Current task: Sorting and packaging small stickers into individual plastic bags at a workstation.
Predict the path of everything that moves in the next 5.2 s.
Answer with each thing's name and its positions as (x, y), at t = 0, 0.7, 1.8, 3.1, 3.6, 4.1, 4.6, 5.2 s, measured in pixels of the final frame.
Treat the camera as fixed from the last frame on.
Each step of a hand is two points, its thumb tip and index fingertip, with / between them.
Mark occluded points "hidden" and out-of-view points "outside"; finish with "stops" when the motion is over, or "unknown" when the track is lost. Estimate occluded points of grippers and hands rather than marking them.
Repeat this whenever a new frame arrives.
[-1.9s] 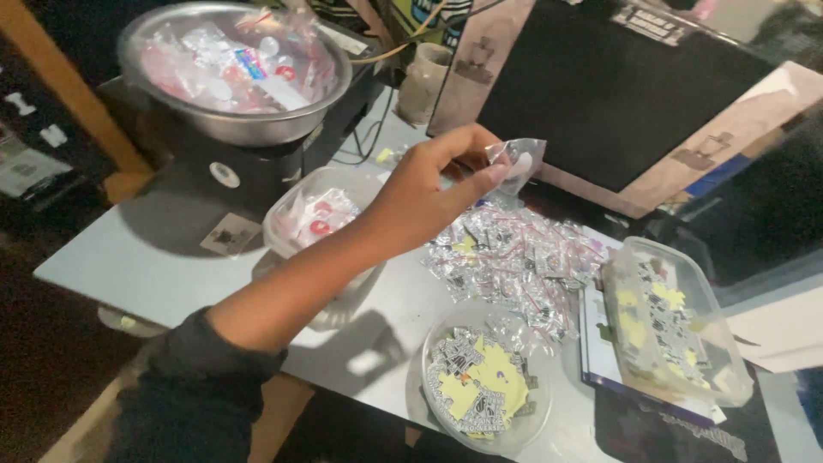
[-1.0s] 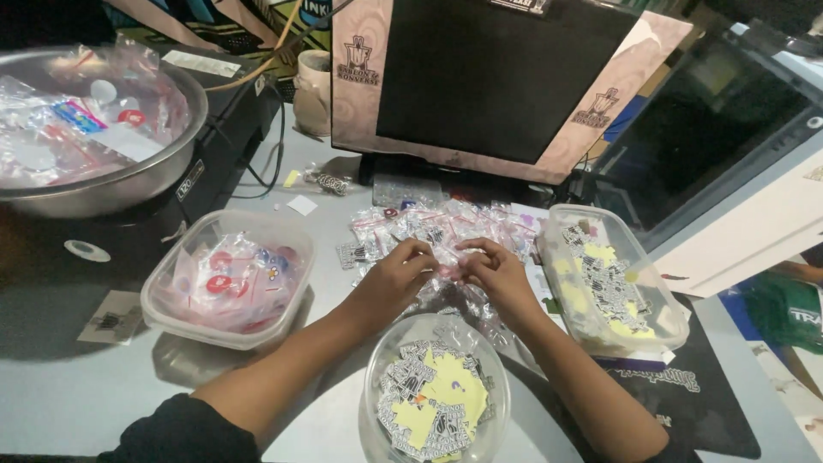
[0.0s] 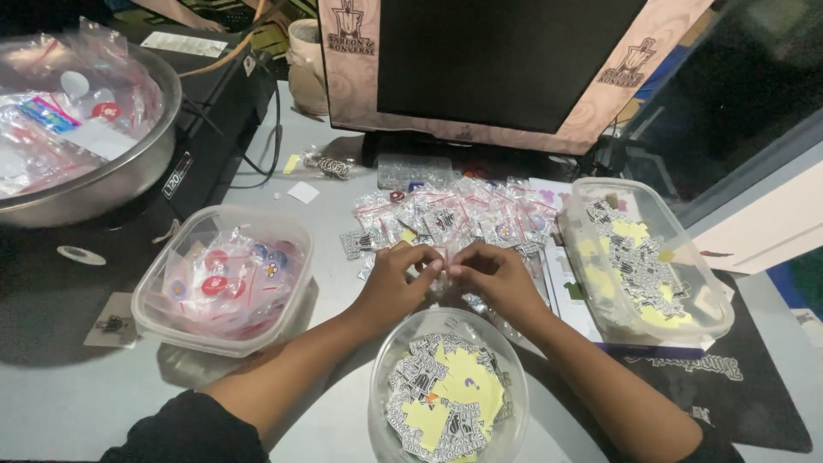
small clear zip bag with red button: (444, 268) (444, 271) (438, 268) (426, 256) (424, 259) (419, 258) (421, 259) (428, 262)
black-and-white logo sticker: hidden hidden hidden hidden hidden hidden (453, 302) (478, 244)
left hand: (450, 269)/(444, 267) (438, 265)/(435, 268) (439, 259)/(437, 254) (443, 274)/(433, 218) (447, 277)/(436, 237) (441, 268)/(429, 236) (445, 273)/(434, 238) (447, 279)/(444, 238)
right hand: (443, 274)/(447, 266) (450, 267)/(456, 265) (445, 279)/(454, 267) (452, 267)/(447, 253) (451, 271)/(443, 262) (432, 355)/(429, 337) (452, 305)/(439, 289) (477, 255)/(484, 255)

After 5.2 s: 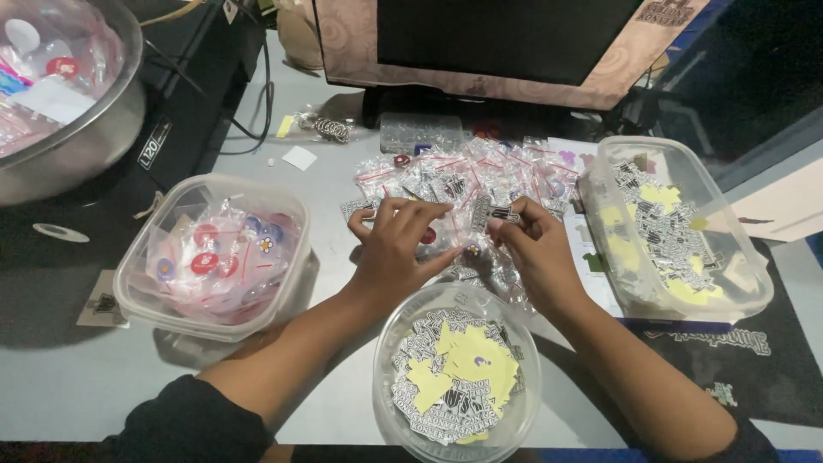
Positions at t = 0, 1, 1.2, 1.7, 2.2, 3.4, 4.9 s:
black-and-white logo sticker: (491, 213) (467, 231) (471, 226) (470, 231) (469, 235) (461, 232) hidden
right hand: (490, 227)/(498, 226) (475, 231)/(473, 224) (484, 232)/(476, 208) (486, 225)/(475, 227) (475, 234)/(476, 222) (472, 236)/(468, 222) (425, 366)/(403, 343)

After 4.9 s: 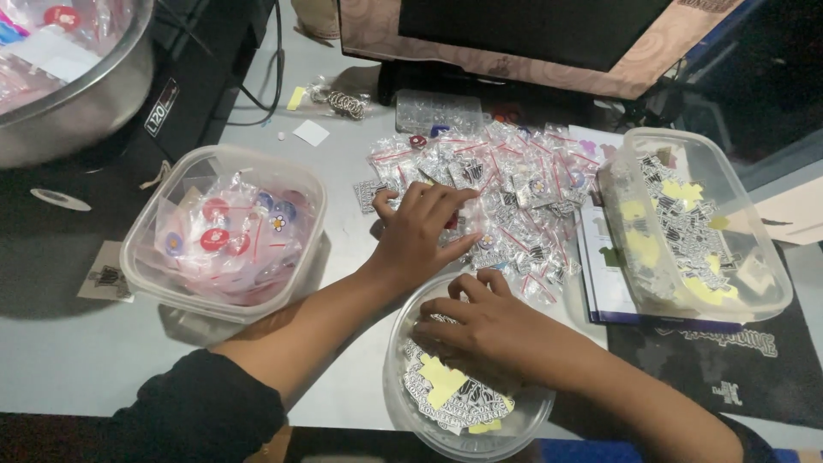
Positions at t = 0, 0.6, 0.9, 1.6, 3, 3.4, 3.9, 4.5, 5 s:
small clear zip bag with red button: (459, 220) (459, 221) (460, 221) (464, 222) (480, 237) (485, 244) (488, 242) (478, 228) (480, 224)
black-and-white logo sticker: hidden (460, 329) (484, 321) (515, 228) (490, 234) hidden hidden hidden hidden
left hand: (476, 235)/(475, 199) (477, 238)/(477, 195) (477, 238)/(477, 194) (479, 240)/(476, 195) (484, 248)/(487, 213) (490, 262)/(498, 222) (478, 236)/(482, 213) (465, 217)/(463, 209) (464, 217)/(462, 180)
right hand: (439, 353)/(418, 330) (463, 336)/(460, 326) (485, 310)/(478, 302) (517, 223)/(523, 223) (485, 244)/(487, 225) (493, 243)/(495, 235) (486, 237)/(513, 245) (494, 233)/(492, 228) (499, 224)/(498, 217)

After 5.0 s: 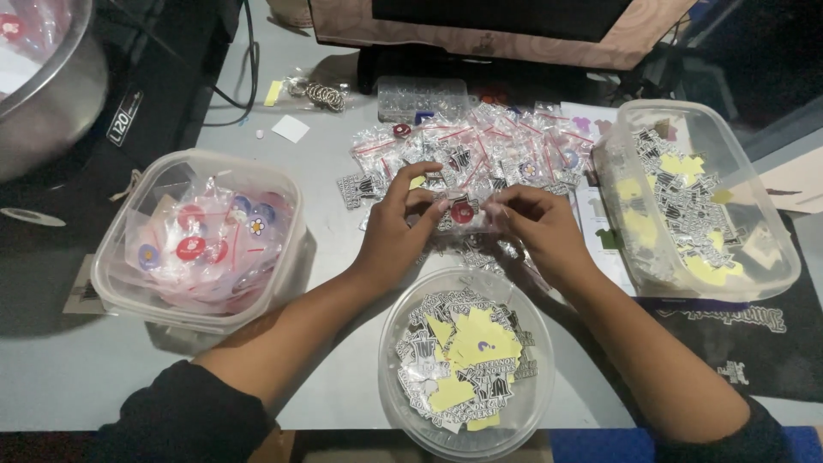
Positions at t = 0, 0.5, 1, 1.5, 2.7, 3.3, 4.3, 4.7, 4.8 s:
small clear zip bag with red button: (464, 213) (466, 227) (442, 214) (441, 216) (454, 230) (459, 232) (461, 227) (466, 228) (470, 230)
black-and-white logo sticker: hidden hidden hidden (482, 302) (488, 210) (482, 218) (477, 225) hidden hidden
left hand: (446, 208)/(442, 169) (477, 252)/(475, 202) (458, 230)/(458, 187) (457, 233)/(459, 190) (478, 254)/(476, 200) (480, 251)/(478, 204) (457, 218)/(450, 215) (463, 223)/(458, 219) (468, 232)/(464, 224)
right hand: (485, 212)/(483, 205) (477, 226)/(475, 206) (444, 309)/(438, 293) (456, 310)/(451, 291) (479, 227)/(483, 216) (474, 233)/(479, 219) (475, 239)/(475, 225) (473, 234)/(477, 222) (474, 232)/(480, 223)

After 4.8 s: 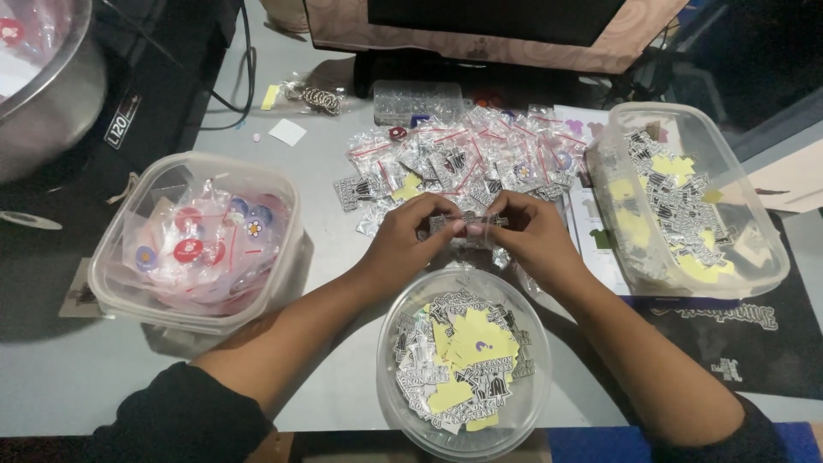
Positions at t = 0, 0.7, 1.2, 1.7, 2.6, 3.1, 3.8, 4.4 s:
small clear zip bag with red button: (465, 230) (461, 224) (465, 222) (461, 218) (528, 162) (531, 148) (536, 162) (536, 161)
small clear zip bag with purple flower button: (252, 229) (252, 229) (252, 229) (252, 229) (252, 229) (252, 229) (247, 210) (240, 187)
left hand: (464, 232)/(460, 225) (459, 224)/(454, 209) (463, 225)/(455, 183) (455, 218)/(446, 185) (444, 243)/(458, 233) (194, 229)/(171, 211) (232, 249)/(254, 212) (231, 164)/(234, 148)
right hand: (469, 233)/(476, 224) (482, 226)/(480, 215) (482, 222)/(480, 212) (482, 215)/(482, 210) (494, 194)/(504, 152) (510, 176)/(520, 137) (520, 181)/(531, 150) (520, 186)/(529, 151)

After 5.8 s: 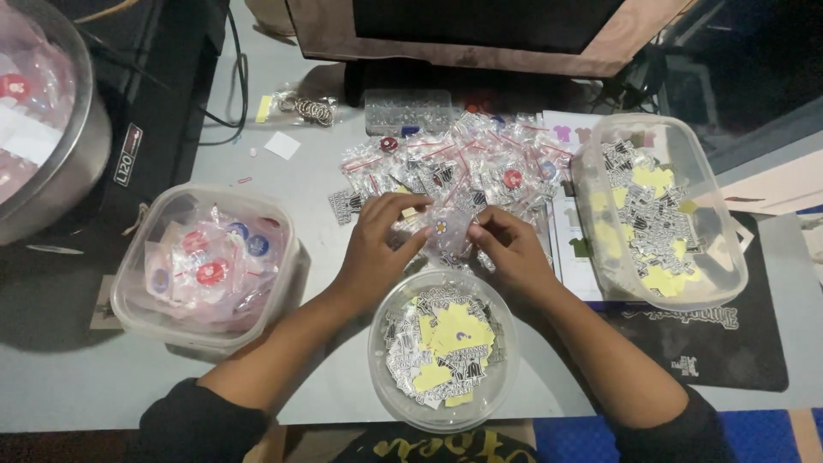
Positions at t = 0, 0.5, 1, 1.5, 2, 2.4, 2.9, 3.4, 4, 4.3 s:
small clear zip bag with purple flower button: (445, 229) (445, 241) (443, 238) (437, 239) (443, 243) (440, 237) (436, 239) (425, 233) stops
left hand: (432, 232)/(433, 205) (441, 229)/(435, 229) (433, 227)/(427, 228) (430, 226)/(425, 229) (440, 236)/(436, 227) (447, 259)/(450, 213) (447, 256)/(448, 220) (435, 246)/(433, 204) (442, 246)/(437, 210) (443, 246)/(440, 211)
right hand: (465, 231)/(467, 232) (461, 235)/(461, 236) (450, 250)/(454, 238) (450, 250)/(448, 240) (450, 252)/(454, 229) (448, 250)/(455, 230) (453, 244)/(443, 249) (451, 306)/(445, 295) (389, 354)/(403, 328) (396, 345)/(400, 328)

